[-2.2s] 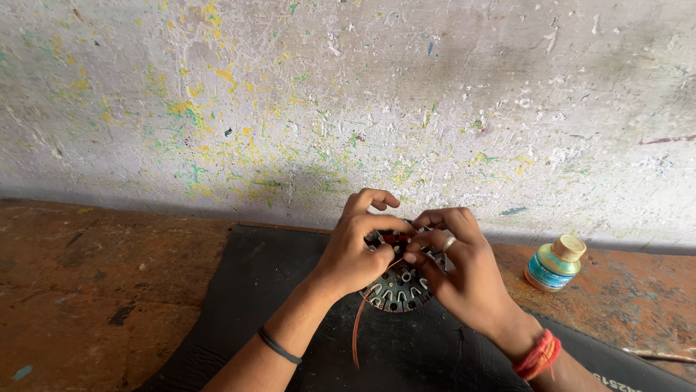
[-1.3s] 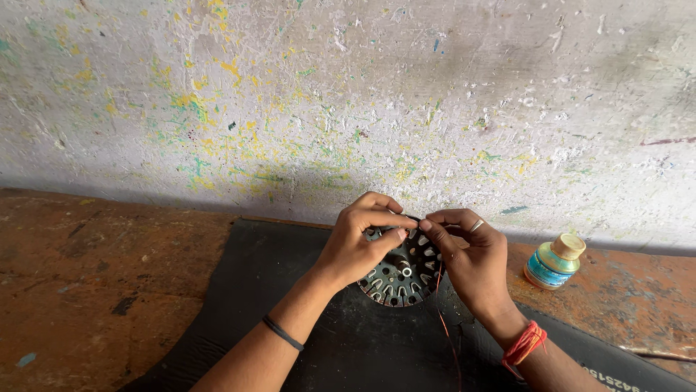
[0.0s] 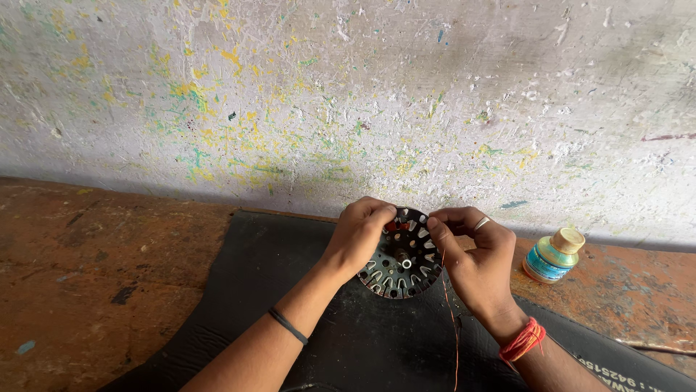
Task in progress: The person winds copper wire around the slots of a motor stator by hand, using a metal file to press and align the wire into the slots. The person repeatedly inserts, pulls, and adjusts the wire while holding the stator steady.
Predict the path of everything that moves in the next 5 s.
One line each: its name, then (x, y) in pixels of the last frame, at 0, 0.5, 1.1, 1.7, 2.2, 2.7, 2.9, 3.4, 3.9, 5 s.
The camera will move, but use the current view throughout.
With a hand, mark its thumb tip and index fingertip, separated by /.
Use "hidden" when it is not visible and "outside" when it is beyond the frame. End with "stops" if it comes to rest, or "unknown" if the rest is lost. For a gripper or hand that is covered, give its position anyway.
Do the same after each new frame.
thin copper wire: (449, 305) (445, 306) (438, 307) (444, 309) (383, 333) (383, 328) (384, 326) (384, 323) (340, 326) (362, 372)
left hand: (391, 207)/(396, 217) (390, 207)/(404, 224) (396, 207)/(399, 230) (402, 219)/(406, 227) (402, 228)/(407, 216) (403, 226)/(409, 215) (401, 224)/(409, 215) (406, 225)/(409, 213) (406, 222)/(411, 210) (401, 221)/(408, 213)
right hand: (435, 223)/(433, 218) (426, 229)/(426, 226) (420, 232)/(418, 225) (423, 244)/(414, 230) (414, 305)/(399, 300) outside (388, 332)/(393, 328) (387, 272)/(402, 274) (411, 275)/(394, 263) (393, 363)/(389, 362)

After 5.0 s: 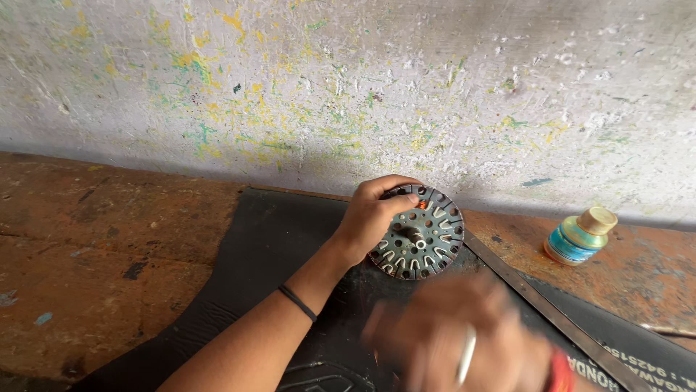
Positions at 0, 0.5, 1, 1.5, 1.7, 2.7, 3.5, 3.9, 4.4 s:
round slotted motor stator: (415, 232) (414, 234) (428, 240) (437, 242) (434, 241) (413, 232) stops
thin copper wire: (376, 354) (384, 334) (477, 279) (478, 292) (490, 300) (450, 293) (420, 318) (331, 360) hidden
left hand: (414, 201)/(422, 193) (417, 204)/(426, 193) (437, 239)/(444, 205) (447, 240)/(446, 193) (437, 233)/(452, 202) (406, 205)/(420, 172) (410, 195)/(423, 187) (413, 197)/(421, 184) (416, 204)/(422, 188)
right hand: (409, 345)/(404, 344) (429, 237)/(418, 226) (456, 194)/(458, 187) (462, 195)/(458, 192) (467, 193)/(457, 192) (436, 213)/(439, 207) (422, 255)/(416, 252) (361, 363)/(363, 367) (434, 231)/(420, 215)

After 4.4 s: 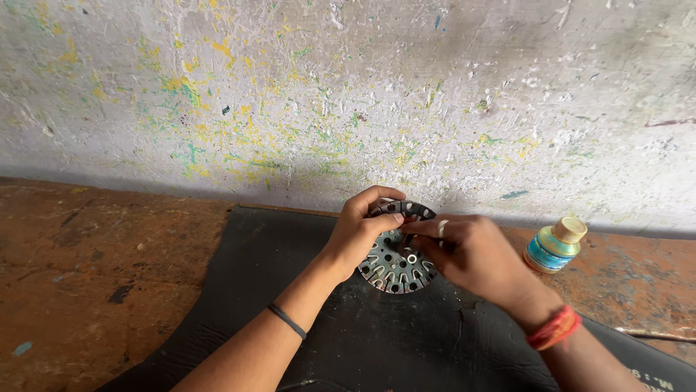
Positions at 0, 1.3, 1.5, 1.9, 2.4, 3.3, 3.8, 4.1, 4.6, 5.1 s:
round slotted motor stator: (399, 247) (400, 243) (398, 244) (399, 243) (416, 252) (416, 253) (396, 245) stops
thin copper wire: hidden (340, 313) (336, 318) (356, 304) (419, 330) (478, 250) (437, 262) (434, 260) stops
left hand: (400, 218)/(406, 202) (404, 214)/(408, 200) (415, 222)/(408, 201) (413, 234)/(409, 199) (424, 242)/(429, 202) (430, 235)/(430, 209) (389, 198)/(399, 212) (388, 208)/(400, 197) (388, 195)/(402, 217) (374, 187)/(392, 209)
right hand: (417, 244)/(403, 229) (414, 241)/(406, 228) (403, 261)/(397, 248) (421, 253)/(413, 249) (443, 203)/(446, 197) (452, 196)/(446, 199) (448, 198)/(441, 195) (440, 202)/(431, 198) (438, 207)/(428, 202) (436, 208)/(428, 204)

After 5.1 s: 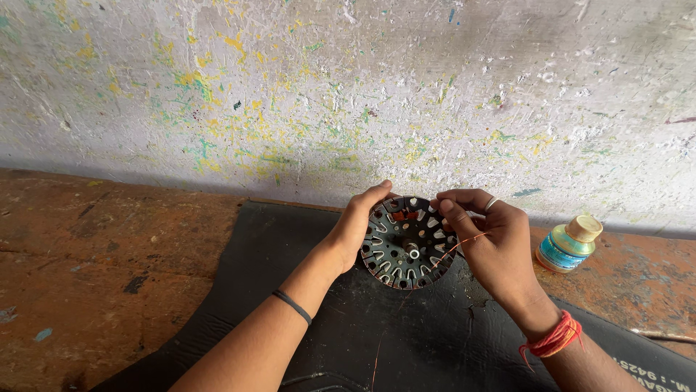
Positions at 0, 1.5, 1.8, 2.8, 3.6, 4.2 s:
thin copper wire: (444, 257) (429, 257) (437, 256) (387, 293) (372, 300) (381, 317)
left hand: (385, 184)/(403, 207) (411, 207)/(409, 207) (408, 211)/(413, 223) (413, 215)/(416, 202) (403, 207)/(416, 204) (415, 215)/(415, 204)
right hand: (449, 206)/(440, 202) (437, 224)/(431, 223) (440, 216)/(432, 220) (354, 371)/(368, 368) (418, 237)/(417, 221) (383, 341)/(370, 350)

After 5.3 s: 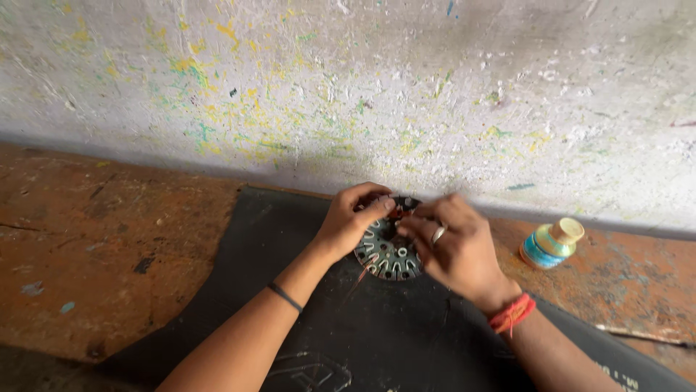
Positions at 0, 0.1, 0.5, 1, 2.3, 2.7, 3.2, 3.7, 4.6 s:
round slotted motor stator: (394, 240) (394, 240) (398, 235) (409, 241) (418, 247) (409, 246) (392, 238) stops
thin copper wire: (359, 281) (364, 282) (400, 287) (431, 277) (396, 307) (418, 293) (433, 304) (378, 301) (371, 293)
left hand: (390, 204)/(392, 198) (392, 208)/(394, 196) (408, 227)/(404, 181) (412, 231)/(418, 197) (421, 240)/(435, 217) (405, 221)/(418, 216) (371, 189)/(394, 205) (391, 197)/(399, 205) (382, 202)/(398, 196)
right hand: (405, 232)/(405, 220) (408, 249)/(398, 234) (411, 240)/(403, 235) (431, 206)/(433, 199) (435, 203)/(439, 198) (443, 200)/(439, 197) (430, 214)/(429, 206) (401, 267)/(397, 268) (419, 212)/(408, 210)

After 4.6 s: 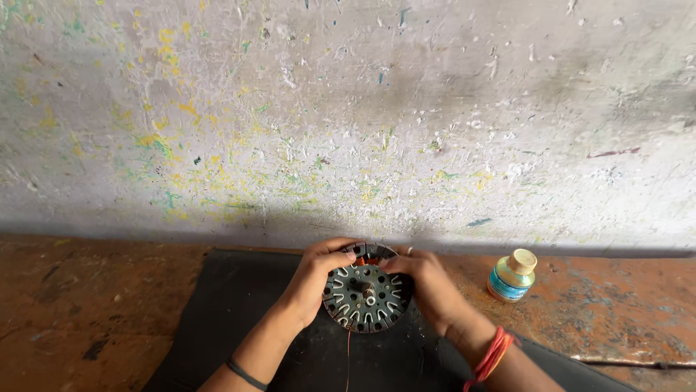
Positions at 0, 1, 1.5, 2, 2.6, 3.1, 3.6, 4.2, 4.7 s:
thin copper wire: (349, 351) (351, 351) (348, 342) (349, 352) (359, 357) (365, 360) (371, 371) stops
long flat metal file: (464, 340) (464, 340) (464, 340) (464, 340) (464, 340) (464, 340) (464, 340) (482, 340) hidden
left hand: (352, 254)/(368, 245) (367, 261)/(370, 250) (366, 263)/(362, 252) (361, 271)/(374, 249) (379, 272)/(378, 252) (379, 271)/(379, 258) (379, 267)/(375, 257) (351, 244)/(359, 253) (352, 242)/(356, 253)
right hand: (390, 260)/(380, 258) (391, 254)/(387, 260) (447, 320)/(455, 300) (428, 282)/(429, 272) (388, 272)/(382, 250) (391, 273)/(384, 252) (388, 270)/(383, 253) (446, 322)/(454, 299) (461, 256)/(463, 263)

